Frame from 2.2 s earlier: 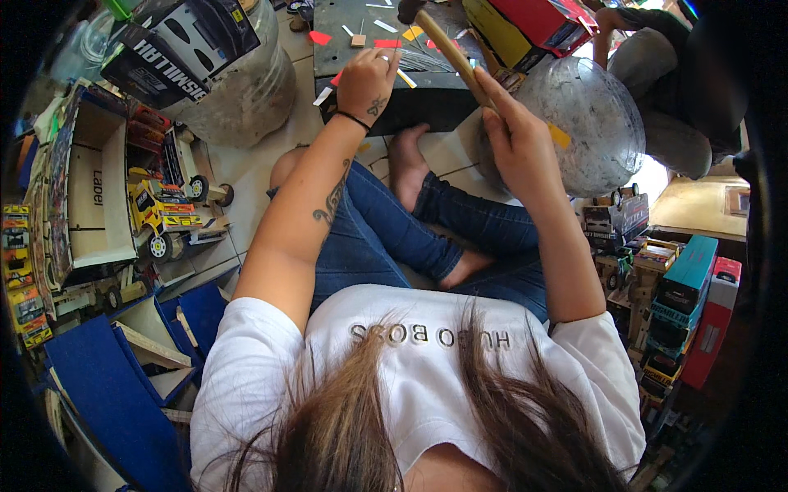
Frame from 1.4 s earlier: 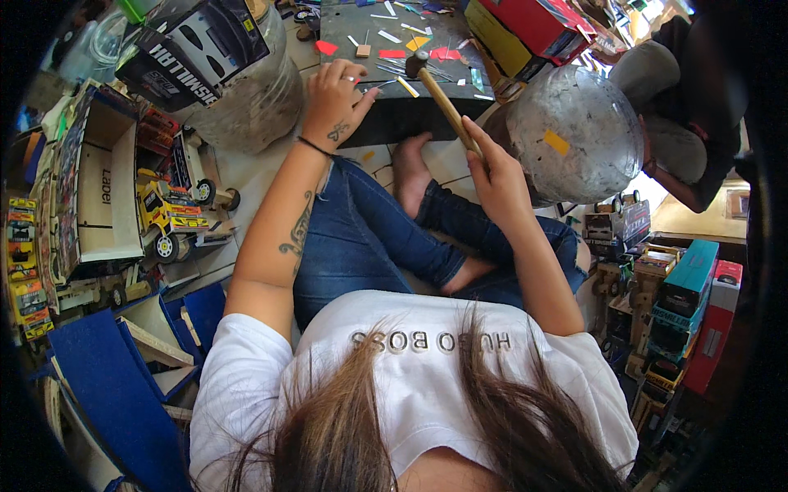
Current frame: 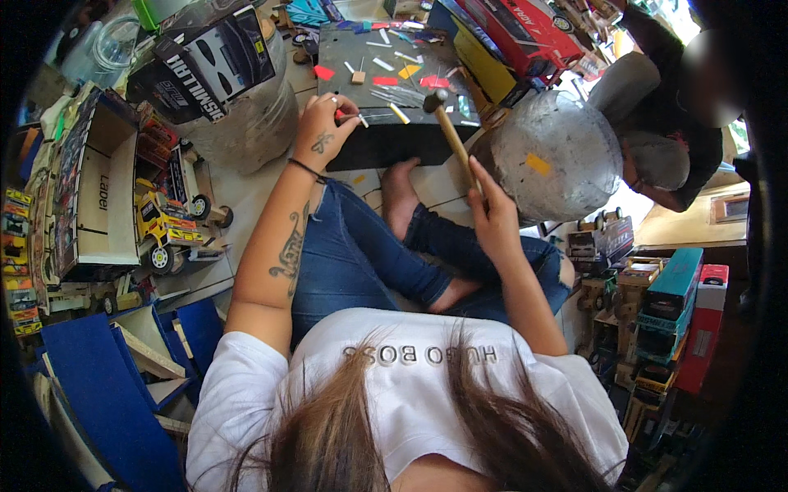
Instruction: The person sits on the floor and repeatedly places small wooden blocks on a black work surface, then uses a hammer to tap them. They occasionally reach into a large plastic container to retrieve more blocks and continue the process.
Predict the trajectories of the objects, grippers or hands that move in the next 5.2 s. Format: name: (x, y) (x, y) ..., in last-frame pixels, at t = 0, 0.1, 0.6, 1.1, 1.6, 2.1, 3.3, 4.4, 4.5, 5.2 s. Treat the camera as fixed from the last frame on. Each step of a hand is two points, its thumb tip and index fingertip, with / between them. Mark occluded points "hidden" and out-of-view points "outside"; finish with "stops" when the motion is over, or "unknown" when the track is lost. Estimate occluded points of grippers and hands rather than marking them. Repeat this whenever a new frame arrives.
wooden-handled hammer: (456, 145) (459, 157) (459, 170) (459, 168) (463, 137) (436, 98) (437, 104) (453, 101) (451, 97) (460, 114)
small wooden block with a nail in it: (356, 118) (358, 117) (370, 103) hidden hidden hidden hidden (380, 112) (381, 113) (449, 165)
left hand: (357, 118)/(350, 113) (358, 115)/(353, 109) (380, 103)/(381, 98) (391, 98)/(385, 98) (395, 99)/(384, 104) (393, 95)/(381, 103) (394, 96)/(382, 102) (373, 87)/(385, 102) (371, 86)/(385, 103) (438, 154)/(440, 146)
right hand: (472, 192)/(472, 158) (473, 200)/(475, 168) (469, 212)/(472, 180) (469, 212)/(472, 179) (476, 192)/(480, 154) (463, 159)/(461, 115) (467, 155)/(457, 112) (466, 135)/(466, 109) (463, 132)/(464, 109) (440, 171)/(432, 176)

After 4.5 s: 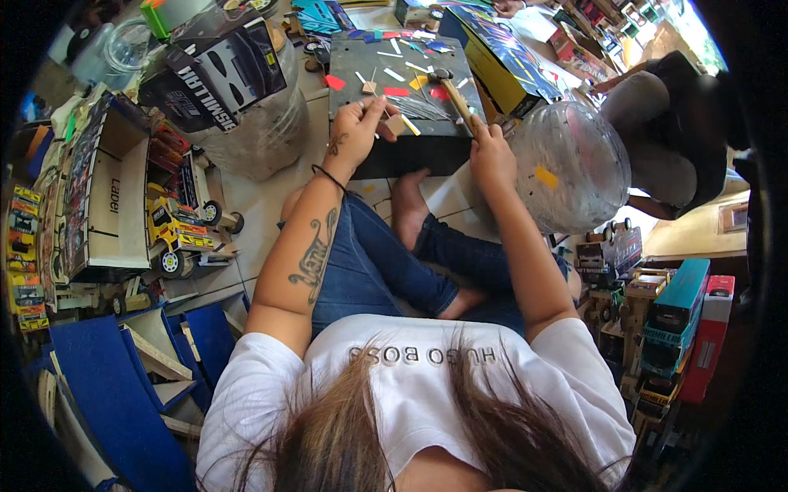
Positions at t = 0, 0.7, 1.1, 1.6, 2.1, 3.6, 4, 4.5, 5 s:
wooden-handled hammer: (462, 108) (468, 128) stops
large clear plastic container of wooden blocks: (565, 166) (565, 166) (565, 166) (565, 166) (564, 188) (547, 196) (547, 197) (546, 198) (554, 187)
small wooden block with a nail in it: (392, 124) (459, 180) (410, 165) (381, 116) (357, 78) stops
left hand: (382, 97)/(396, 114) (447, 168)/(449, 159) (406, 164)/(409, 160) (398, 73)/(393, 43) (552, 249)/(571, 233) (533, 272)/(553, 260) (532, 273)/(553, 263) (530, 275)/(553, 265) (548, 257)/(567, 242)
right hand: (473, 143)/(474, 120) (449, 185)/(441, 189) (425, 218)/(423, 206) (416, 237)/(416, 212) (579, 250)/(580, 240) (535, 172)/(530, 161) (525, 176)/(524, 159) (521, 181)/(525, 170) (560, 174)/(557, 159)

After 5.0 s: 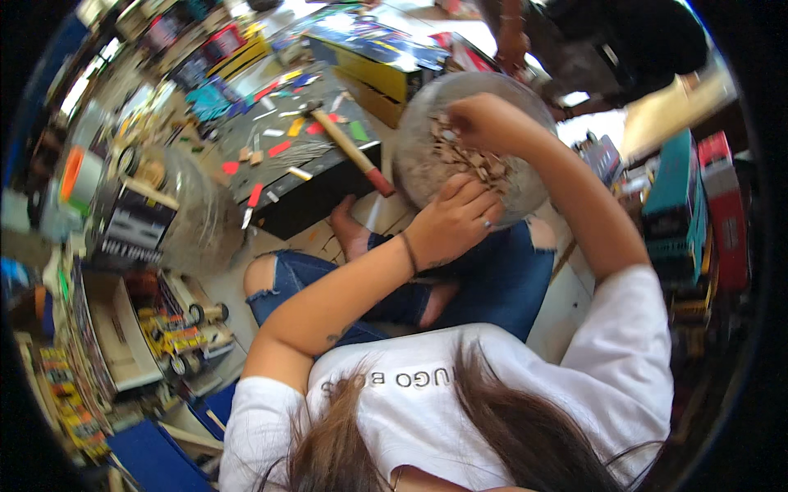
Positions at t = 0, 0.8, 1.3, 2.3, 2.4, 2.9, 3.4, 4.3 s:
wooden-handled hammer: (350, 149) (350, 149) (350, 149) (350, 149) (350, 149) (350, 149) (350, 149) (327, 157)
large clear plastic container of wooden blocks: (474, 150) (465, 126) stops
small wooden block: hidden (273, 179) (281, 164) (297, 172) (297, 172) (298, 173) (295, 170) (312, 193)
left hand: (486, 230)/(497, 206) (273, 179)/(269, 175) (284, 166)/(277, 164) (300, 176)/(294, 172) (299, 176)/(293, 171) (300, 177)/(294, 170) (299, 169)/(293, 163) (295, 165)/(293, 166)
right hand: (466, 138)/(456, 124) (309, 132)/(311, 121) (312, 136)/(316, 127) (295, 158)/(297, 150) (295, 158)/(296, 152) (294, 158)/(295, 152) (289, 159)/(292, 153) (376, 203)/(357, 167)

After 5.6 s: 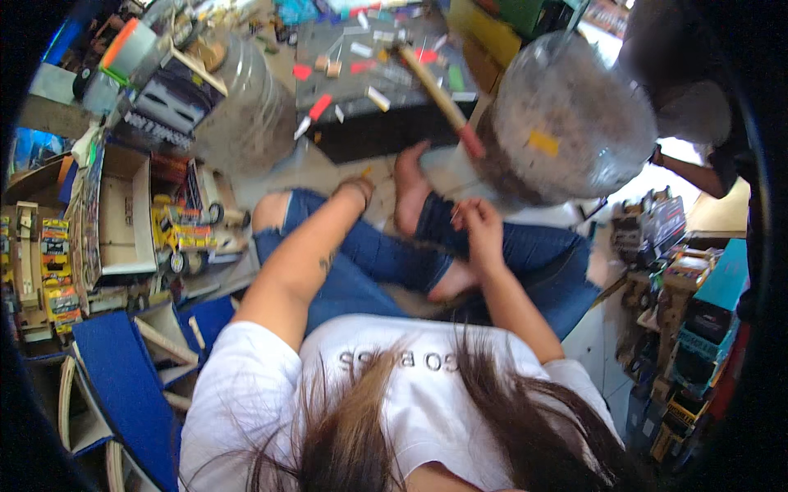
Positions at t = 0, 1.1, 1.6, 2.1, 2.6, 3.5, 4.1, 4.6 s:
wooden-handled hammer: (438, 98) (438, 98) (438, 98) (438, 98) (438, 98) (438, 98) (438, 98) (441, 76)
small wooden block: hidden (346, 109) (367, 102) (369, 101) (370, 101) (371, 101) (364, 99) hidden
thin metal nail: hidden hidden (395, 81) (366, 90) stops
left hand: (368, 201)/(358, 190) (352, 114)/(345, 106) (367, 110)/(359, 101) (370, 109)/(362, 104) (368, 109)/(362, 104) (369, 109)/(359, 100) (370, 95)/(368, 92) (367, 93)/(365, 92)
right hand: (462, 204)/(456, 207) (473, 195)/(476, 192) (398, 81)/(403, 77) (369, 87)/(373, 82) (369, 88)/(373, 85) (368, 88)/(372, 82) (381, 85)/(384, 72) (456, 137)/(454, 107)

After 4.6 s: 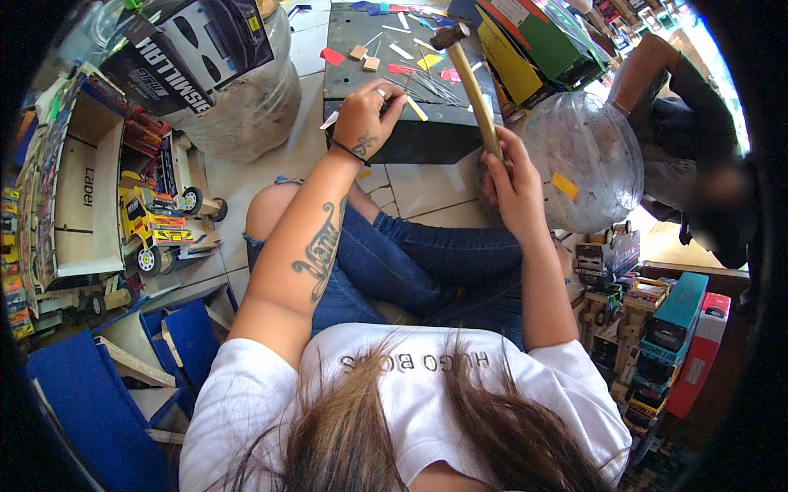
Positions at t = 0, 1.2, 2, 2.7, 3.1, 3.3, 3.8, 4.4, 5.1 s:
wooden-handled hammer: (477, 101) (470, 111) (464, 110) (466, 97) (475, 114) stops
small wooden block: hidden hidden hidden hidden (460, 227) (471, 249) (462, 254) (458, 255) (463, 272)
thin metal nail: (405, 95) (403, 96) hidden hidden hidden hidden (467, 251) (473, 255) (475, 267)
left hand: (403, 98)/(400, 96) (404, 96)/(401, 94) (408, 98)/(402, 97) (413, 159)/(423, 181) (459, 232)/(468, 238) (464, 249)/(470, 252) (457, 262)/(454, 270) (460, 263)/(455, 272) (469, 281)/(456, 292)
right hand: (487, 164)/(489, 135) (499, 173)/(499, 140) (498, 174)/(495, 136) (460, 144)/(470, 120) (472, 223)/(474, 218) (483, 237)/(480, 232) (480, 243)/(469, 244) (493, 245)/(475, 247) (492, 256)/(479, 260)

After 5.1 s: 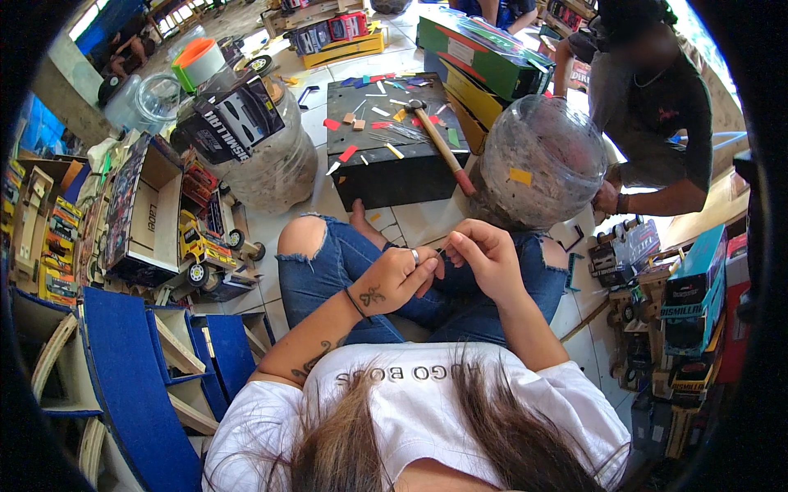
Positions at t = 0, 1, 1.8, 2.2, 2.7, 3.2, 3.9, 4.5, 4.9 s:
wooden-handled hammer: (443, 146) (443, 146) (443, 146) (443, 146) (443, 146) (443, 146) (443, 146) (430, 136) (420, 134)
small wooden block: (433, 256) hidden (389, 151) (390, 152) (391, 152) (390, 151) (388, 148) hidden hidden
thin metal nail: (441, 250) hidden (389, 144) (388, 145) (389, 144) (389, 144) (390, 141) hidden hidden
left hand: (436, 260)/(434, 277) (398, 154)/(400, 148) (389, 158)/(384, 151) (389, 159)/(385, 151) (389, 159)/(385, 151) (389, 159)/(385, 151) (393, 149)/(389, 147) stops
right hand: (450, 236)/(445, 245) (442, 144)/(442, 147) (390, 139)/(396, 137) (389, 140)/(394, 138) (390, 140)/(395, 137) (390, 140)/(395, 137) (397, 141)/(400, 132) (459, 179)/(456, 159) (456, 179)/(452, 156)

